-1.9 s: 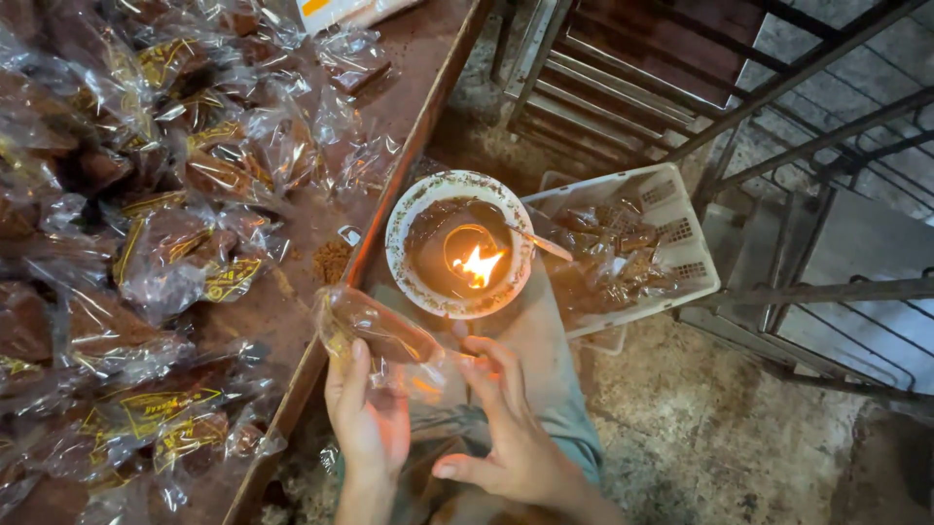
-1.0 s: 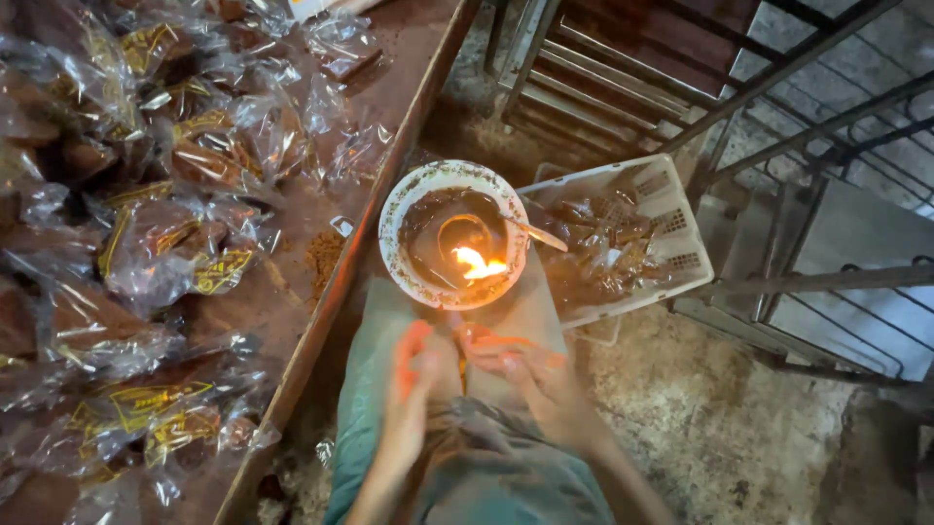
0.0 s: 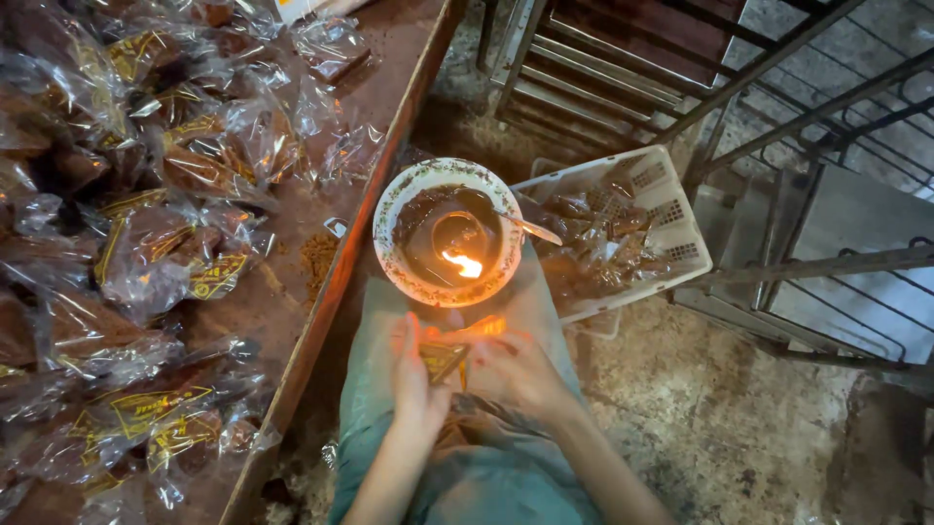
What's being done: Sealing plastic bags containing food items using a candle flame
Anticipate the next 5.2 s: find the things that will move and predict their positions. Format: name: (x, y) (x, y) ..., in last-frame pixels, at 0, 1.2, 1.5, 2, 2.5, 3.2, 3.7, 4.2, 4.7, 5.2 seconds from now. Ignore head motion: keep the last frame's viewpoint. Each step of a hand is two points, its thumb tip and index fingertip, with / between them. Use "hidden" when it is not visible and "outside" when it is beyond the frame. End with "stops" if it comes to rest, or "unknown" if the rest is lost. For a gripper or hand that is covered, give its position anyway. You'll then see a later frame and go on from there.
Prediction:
cake slice in clear plastic bag: hidden hidden (199, 304) (202, 325) (444, 337) (407, 346) (403, 350) (457, 348) (450, 376) (518, 455)
cake slice in clear plastic bag: (143, 410) (168, 372) (258, 266) stops
left hand: (405, 323)/(422, 326) (116, 410)/(80, 387) (227, 278)/(172, 290) (218, 310)/(196, 305) (448, 448)/(405, 432) (378, 343)/(377, 307) (392, 354)/(374, 323) (490, 389)/(514, 367) (437, 354)/(425, 321) (407, 359)/(418, 336)
right hand: (484, 352)/(470, 349) (651, 306)/(643, 300) (656, 298)/(643, 291) (641, 308)/(633, 299) (443, 370)/(450, 292) (488, 399)/(483, 378) (448, 457)/(460, 364) (518, 411)/(495, 389) (471, 457)/(454, 391) (520, 404)/(510, 396)

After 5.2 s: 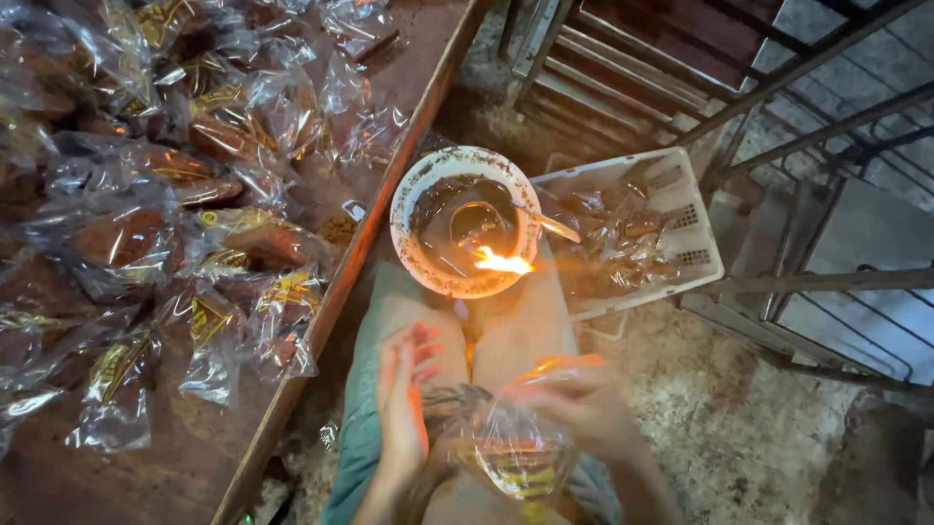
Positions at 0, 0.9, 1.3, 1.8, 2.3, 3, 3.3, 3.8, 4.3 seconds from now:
cake slice in clear plastic bag: (514, 452) (456, 369) (480, 368) (480, 337) (478, 362) (629, 238) hidden hidden hidden
metal spoon: (537, 219) (537, 219) (537, 219) (537, 219) (537, 219) (537, 219) (532, 216) (535, 278) (528, 277)
left hand: (407, 350)/(420, 327) (446, 347)/(440, 340) (509, 401)/(488, 345) (486, 335)/(496, 335) (490, 382)/(499, 338) (357, 308)/(302, 269) (306, 305)/(256, 287) (307, 302)/(264, 290) (305, 302)/(263, 292)
right hand: (521, 403)/(511, 394) (493, 379)/(494, 336) (505, 372)/(519, 364) (558, 337)/(553, 327) (522, 358)/(533, 356) (618, 272)/(619, 256) (545, 231)/(547, 233) (569, 306)/(571, 308) (555, 305)/(554, 307)

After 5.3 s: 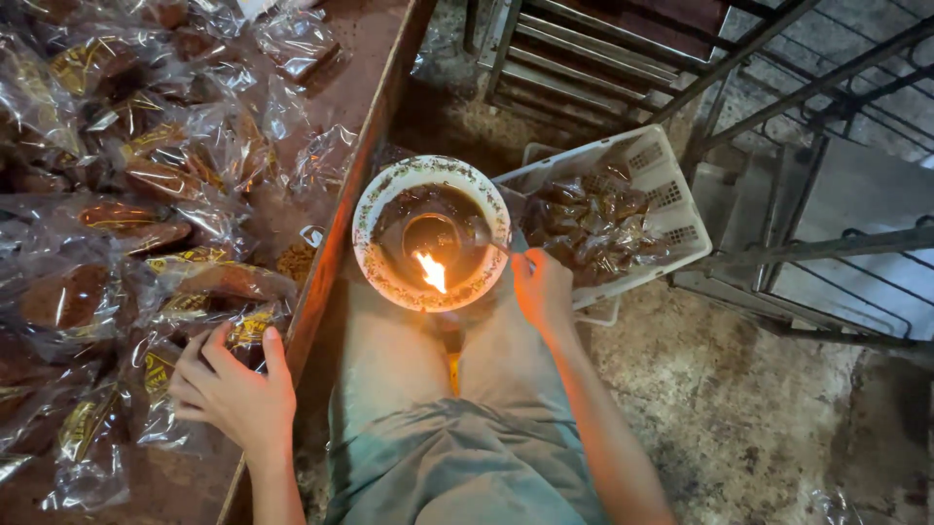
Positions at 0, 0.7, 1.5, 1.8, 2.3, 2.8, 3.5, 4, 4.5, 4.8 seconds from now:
metal spoon: (499, 249) (476, 231) (488, 228) (464, 251) (443, 262) (453, 252) (462, 279) (492, 251) (490, 229) (469, 238)
right hand: (518, 259)/(526, 257) (521, 252)/(513, 257) (531, 247)/(525, 258) (510, 270)/(509, 268) (493, 279)/(498, 285) (513, 274)/(513, 281) (504, 294)/(505, 304) (523, 266)/(528, 272) (529, 252)/(520, 259) (515, 267)/(517, 268)

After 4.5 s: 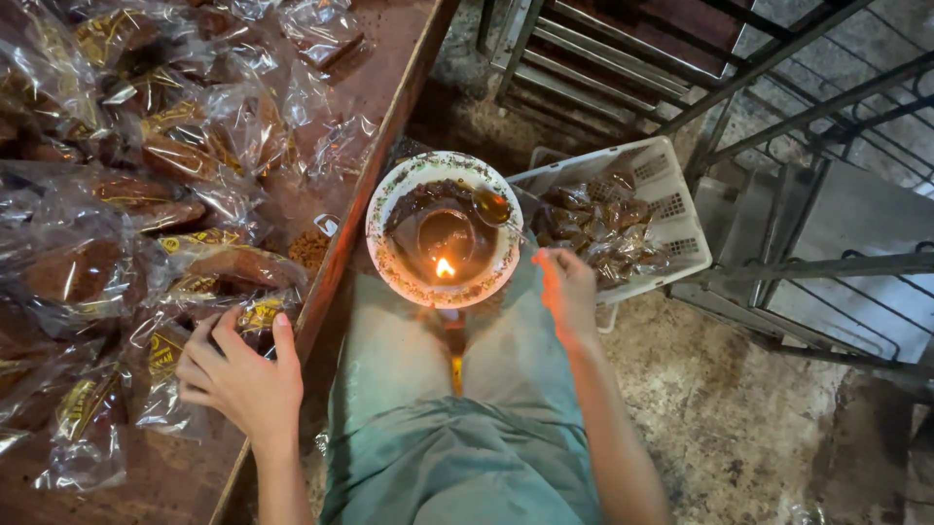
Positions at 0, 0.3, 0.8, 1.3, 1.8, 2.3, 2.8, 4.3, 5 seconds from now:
metal spoon: (512, 227) (495, 237) (475, 267) (461, 267) (466, 259) (477, 271) (516, 288) (479, 299) (508, 283)
right hand: (544, 254)/(534, 260) (533, 267)/(535, 269) (523, 277)/(520, 279) (521, 282)/(523, 283) (524, 275)/(523, 280) (531, 296)/(528, 282) (531, 321)/(530, 309) (535, 326)/(531, 312) (540, 300)/(538, 301)

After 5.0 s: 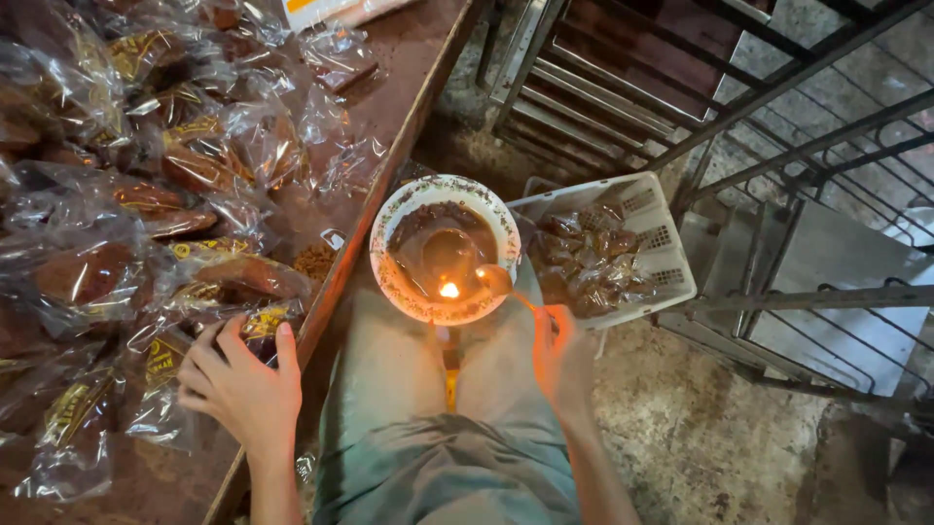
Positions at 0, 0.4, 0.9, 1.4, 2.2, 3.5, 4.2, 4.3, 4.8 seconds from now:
metal spoon: (514, 293) (527, 258) (508, 245) (518, 252) stops
cake slice in clear plastic bag: (239, 277) (239, 277) (239, 277) (236, 284) (495, 369) (499, 448) (494, 413) (481, 403) (446, 420)
left hand: (284, 330)/(238, 323) (286, 331)/(241, 324) (277, 322)/(221, 309) (236, 303)/(226, 272) (485, 411)/(469, 392) (507, 474)/(492, 438) (476, 405)/(486, 387) (464, 401)/(460, 371) (406, 404)/(425, 386)
right hand: (539, 316)/(538, 317) (555, 287)/(555, 284) (536, 260)/(550, 236) (624, 321)/(634, 306) (511, 428)/(489, 338) (510, 467)/(500, 446) (526, 405)/(509, 397) (514, 438)/(516, 402) (537, 449)/(548, 451)

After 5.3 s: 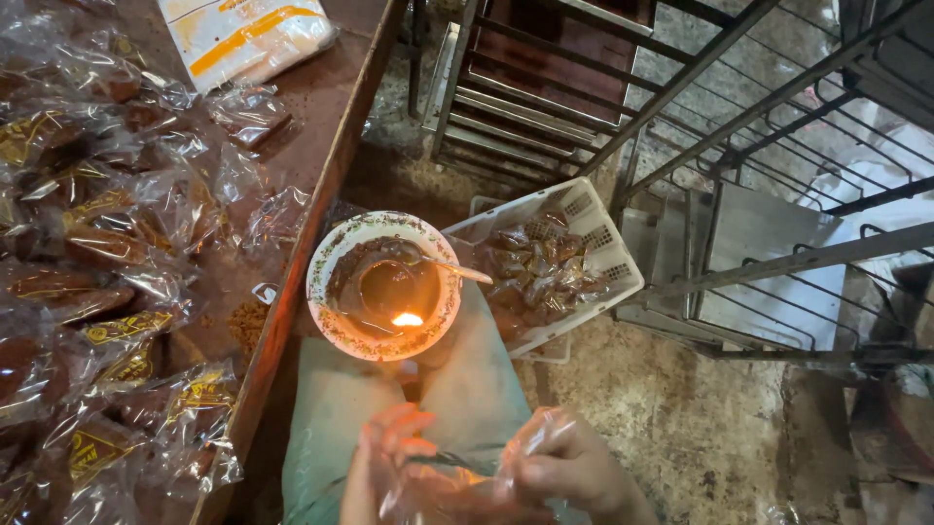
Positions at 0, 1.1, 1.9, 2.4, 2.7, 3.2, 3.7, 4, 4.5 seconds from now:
cake slice in clear plastic bag: (445, 489) (392, 430) (433, 370) (419, 400) (521, 296) hidden hidden hidden hidden
cake slice in clear plastic bag: (201, 407) (201, 407) (201, 407) (201, 407) (201, 407) (180, 397) (71, 459) (93, 458) (293, 402)
left hand: (365, 428)/(408, 407) (365, 398)/(359, 402) (414, 403)/(427, 396) (395, 380)/(418, 360) (225, 393)/(169, 375) (211, 398)/(167, 385) (55, 450)/(57, 436) (106, 468)/(49, 439) (319, 411)/(288, 375)
right hand: (524, 474)/(506, 495) (451, 441)/(451, 480) (429, 345)/(427, 354) (442, 385)/(433, 369) (564, 314)/(522, 322) (439, 383)/(427, 377) (159, 469)/(185, 373) (166, 430)/(162, 421) (385, 413)/(380, 417)

